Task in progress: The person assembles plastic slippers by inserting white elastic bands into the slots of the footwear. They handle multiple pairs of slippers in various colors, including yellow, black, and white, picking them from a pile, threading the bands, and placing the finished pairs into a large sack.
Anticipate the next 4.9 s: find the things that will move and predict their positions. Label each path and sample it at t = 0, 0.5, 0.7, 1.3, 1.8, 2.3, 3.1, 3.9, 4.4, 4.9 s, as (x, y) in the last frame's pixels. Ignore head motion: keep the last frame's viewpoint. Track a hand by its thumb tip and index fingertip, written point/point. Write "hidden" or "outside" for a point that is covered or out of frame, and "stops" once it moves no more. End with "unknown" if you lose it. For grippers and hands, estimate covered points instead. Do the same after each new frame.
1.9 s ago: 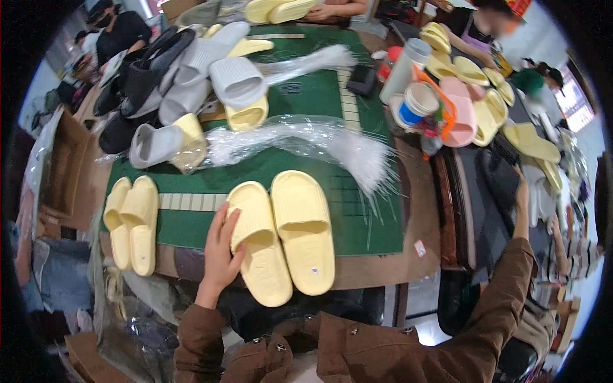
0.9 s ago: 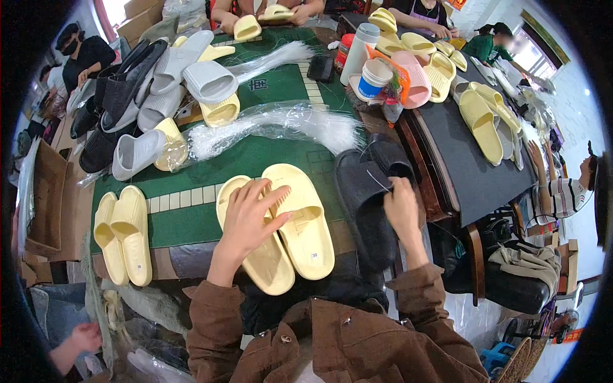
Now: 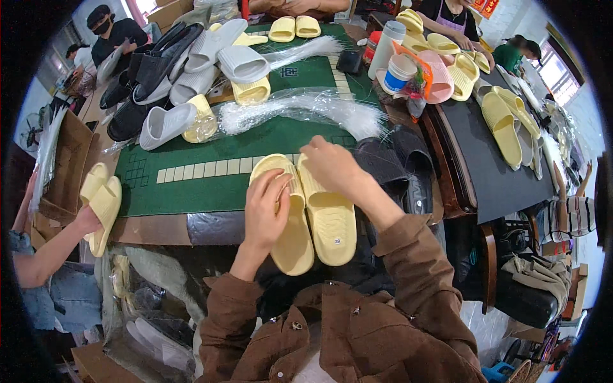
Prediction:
pair of yellow slippers: (305, 211) (308, 212) (308, 209) (311, 204) (302, 202) (174, 190) (178, 192) (121, 202) stops
pair of black slippers: (396, 172) (396, 172) (396, 172) (396, 172) (391, 186) (394, 190) (321, 209) (312, 211) (315, 213) (305, 203)
thin white plastic tie: (399, 169) (399, 169) (399, 169) (399, 169) (399, 169) (399, 169) (399, 169) (351, 179) (320, 185) (284, 242)
left hand: (285, 191)/(287, 178) (277, 165)/(275, 146) (282, 156)/(282, 147) (307, 196)/(314, 167) (328, 221)/(317, 197) (162, 192)/(174, 186) (198, 213)/(184, 198) (197, 189)/(189, 175) (297, 192)/(285, 164) (306, 227)/(295, 192)
right hand: (311, 160)/(306, 152) (291, 155)/(291, 155) (291, 151)/(289, 149) (323, 146)/(323, 146) (394, 190)/(418, 163) (413, 185)/(413, 168) (326, 203)/(332, 185) (330, 172)/(331, 161) (321, 164)/(324, 161) (312, 194)/(312, 175)

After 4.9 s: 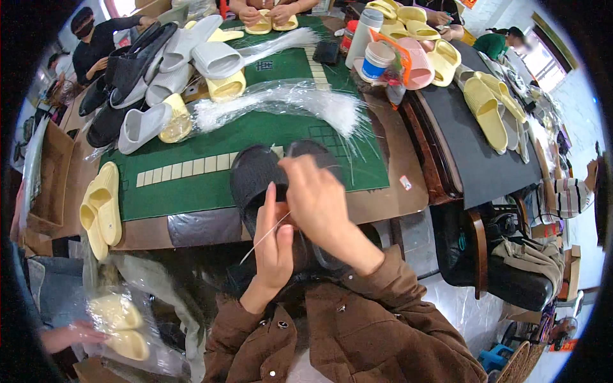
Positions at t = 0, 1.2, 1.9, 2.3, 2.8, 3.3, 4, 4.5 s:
pair of black slippers: (283, 196) (292, 201) (290, 200) (293, 204) (297, 210) (303, 211) stops
thin white plastic tie: (265, 237) (299, 215) (287, 143) (280, 148) (271, 154) (285, 142) (302, 136) (299, 143)
left hand: (285, 221)/(273, 186) (304, 224)/(269, 196) (310, 213)/(284, 194) (311, 201)/(285, 196) (315, 203)/(291, 198) (273, 154)/(271, 145) (288, 148)/(290, 148) (284, 153)/(287, 143)
right hand: (291, 187)/(289, 167) (317, 210)/(308, 194) (325, 225)/(310, 204) (283, 129)/(283, 122) (276, 147)/(275, 147) (287, 127)/(284, 128) (379, 88)/(372, 85) (489, 126)/(490, 121)

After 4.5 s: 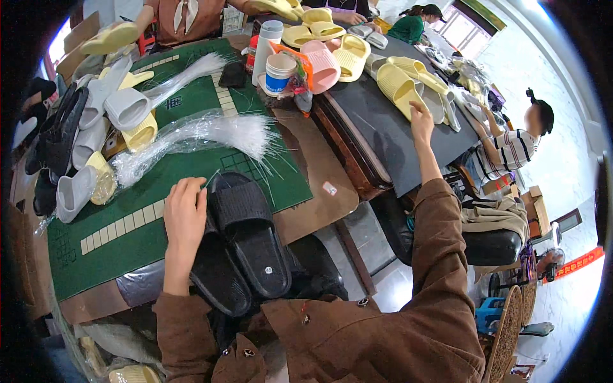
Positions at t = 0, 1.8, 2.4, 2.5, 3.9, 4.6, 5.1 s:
pair of black slippers: (236, 241) (69, 260) (109, 370) stops
pair of yellow slippers: (407, 84) (376, 128) (370, 151) (357, 158) (214, 232) stops
blue and white paper cup: (279, 74) (279, 74) (279, 74) (279, 74) (279, 74) (279, 74) (249, 99)
left hand: (201, 193)/(201, 181) (63, 278)/(57, 270) (81, 273)/(70, 259) (89, 271)/(79, 256) (191, 235)/(180, 216) (215, 283)/(216, 276) (227, 292)/(227, 284)
right hand: (411, 106)/(411, 101) (408, 143)/(401, 124) (372, 136)/(377, 133) (364, 143)/(370, 141) (231, 218)/(228, 205) (327, 197)/(308, 205) (270, 100)/(247, 86)

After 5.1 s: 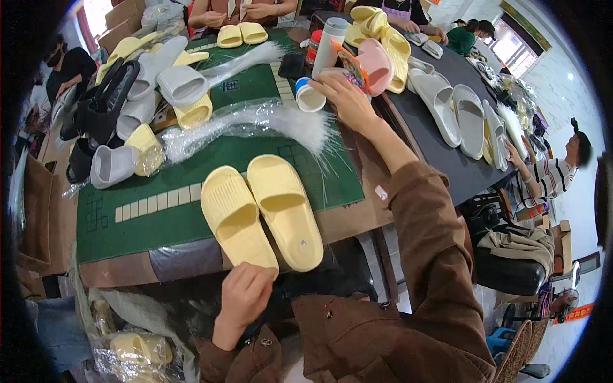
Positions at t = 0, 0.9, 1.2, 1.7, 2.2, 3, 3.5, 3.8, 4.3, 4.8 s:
pair of yellow slippers: (262, 214) (262, 214) (262, 214) (262, 214) (262, 214) (262, 214) (263, 210) (266, 214) (270, 220) (274, 220)
blue and white paper cup: (310, 95) (332, 66) (340, 65) (335, 58) stops
thin white plastic tie: hidden hidden hidden hidden (282, 251) (269, 254) (265, 212) (246, 162) (247, 168) (248, 172)
left hand: (267, 279)/(270, 272) (271, 279)/(271, 269) (270, 279)/(272, 268) (266, 274)/(269, 263) (252, 259)/(252, 253) (254, 267)/(255, 251) (282, 231)/(253, 201) (273, 222)/(255, 201) (273, 228)/(257, 209) (272, 225)/(254, 204)
right hand: (331, 98)/(311, 82) (330, 67)/(346, 41) (335, 66)/(349, 39) (317, 73)/(323, 48) (319, 253)/(306, 242) (296, 256)/(283, 249) (289, 225)/(271, 209) (298, 199)/(281, 191) (244, 159)/(249, 164) (249, 167)/(245, 166)

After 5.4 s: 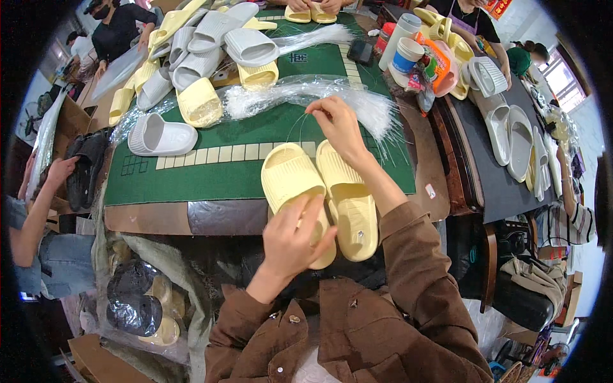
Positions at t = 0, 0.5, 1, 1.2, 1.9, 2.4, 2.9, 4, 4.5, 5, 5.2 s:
pair of yellow slippers: (322, 199) (323, 203) (323, 203) (323, 203) (330, 199) (322, 197) (328, 193) (160, 192) (107, 200) (119, 190) (119, 190)
pair of light gray slippers: (507, 132) (507, 132) (507, 132) (507, 132) (507, 132) (504, 132) (507, 139) (506, 174) (483, 192) (343, 181) (342, 182)
thin white plastic tie: (298, 124) (307, 124) (306, 121) (313, 124) hidden hidden hidden hidden hidden hidden hidden
left hand: (326, 224)/(314, 194) (294, 132)/(299, 134) (292, 134)/(296, 136) (300, 139)/(303, 139) (329, 209)/(332, 183) (325, 239)/(325, 212) (330, 226)/(327, 196) (157, 196)/(154, 185) (115, 191)/(109, 183) (252, 190)/(245, 163) (326, 196)/(323, 164)
right hand: (316, 113)/(309, 111) (318, 123)/(312, 104) (317, 118)/(309, 120) (334, 106)/(326, 108) (545, 157)/(546, 153) (494, 112)/(495, 111) (498, 123)/(500, 131) (510, 172)/(513, 162) (494, 191)/(496, 172) (337, 183)/(349, 159) (369, 188)/(368, 165)

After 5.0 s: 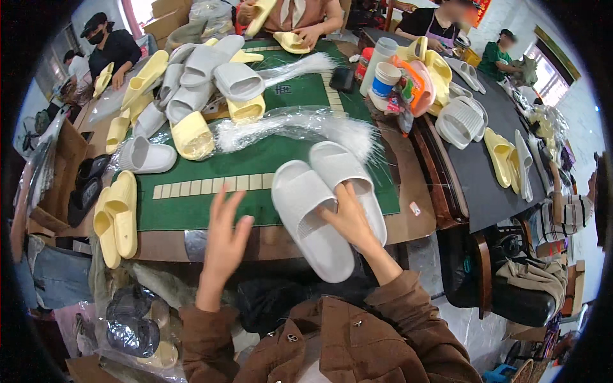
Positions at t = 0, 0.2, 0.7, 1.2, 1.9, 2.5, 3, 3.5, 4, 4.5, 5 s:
pair of light gray slippers: (329, 206) (327, 207) (328, 209) (327, 215) (327, 215) (327, 215) (327, 215) (324, 218) (325, 217) (319, 219) (319, 219)
thin white plastic tie: hidden hidden (337, 186) (345, 211) (381, 193) (342, 240) (260, 210) (314, 166) (320, 159) (306, 155) hidden
left hand: (245, 217)/(237, 193) (314, 221)/(310, 191) (308, 197)/(314, 177) (335, 232)/(338, 214) (330, 248)/(332, 242) (321, 248)/(326, 241) (259, 215)/(260, 204) (307, 168)/(303, 167) (305, 162)/(305, 163) (296, 152)/(297, 152) (299, 168)/(302, 158)
right hand: (325, 208)/(335, 184) (355, 211)/(352, 189) (362, 191)/(356, 168) (358, 216)/(362, 174) (331, 254)/(329, 199) (334, 246)/(327, 209) (386, 213)/(378, 199) (335, 176)/(328, 168) (342, 169)/(337, 157) (456, 260)/(454, 255) (399, 287)/(400, 279)

